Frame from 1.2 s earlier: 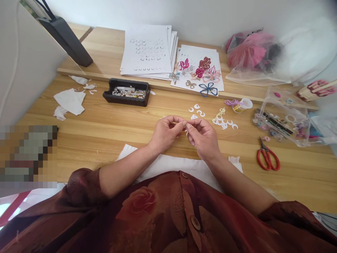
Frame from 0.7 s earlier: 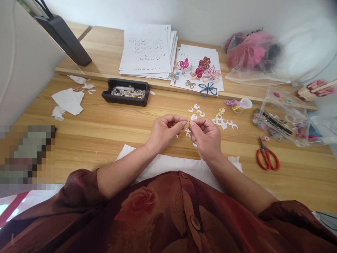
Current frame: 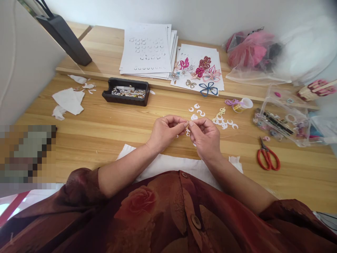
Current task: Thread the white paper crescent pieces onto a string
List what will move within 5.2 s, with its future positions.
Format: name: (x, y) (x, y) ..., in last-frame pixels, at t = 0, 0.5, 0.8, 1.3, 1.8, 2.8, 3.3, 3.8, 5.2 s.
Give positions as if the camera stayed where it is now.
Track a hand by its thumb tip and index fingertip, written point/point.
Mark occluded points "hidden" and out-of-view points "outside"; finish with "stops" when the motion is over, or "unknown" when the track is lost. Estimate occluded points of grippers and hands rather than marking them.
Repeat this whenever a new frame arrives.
small thread-wrapped paper crescent piece: (189, 124) (188, 123) (188, 123) (184, 119) (188, 127) (185, 128) (190, 127) (184, 120) (187, 122)
left hand: (191, 123)/(186, 124) (190, 122)/(185, 125) (190, 123)/(185, 125) (184, 119)/(181, 120) (187, 130)/(184, 130) (185, 128)/(183, 129) (192, 132)/(187, 131) (184, 120)/(181, 122) (190, 121)/(183, 125)
right hand: (189, 121)/(193, 126) (188, 122)/(192, 127) (189, 122)/(192, 126) (183, 128)/(185, 129) (190, 123)/(190, 126) (190, 129)/(188, 133) (188, 126)/(192, 127) (185, 131)/(186, 134) (189, 129)/(188, 124)

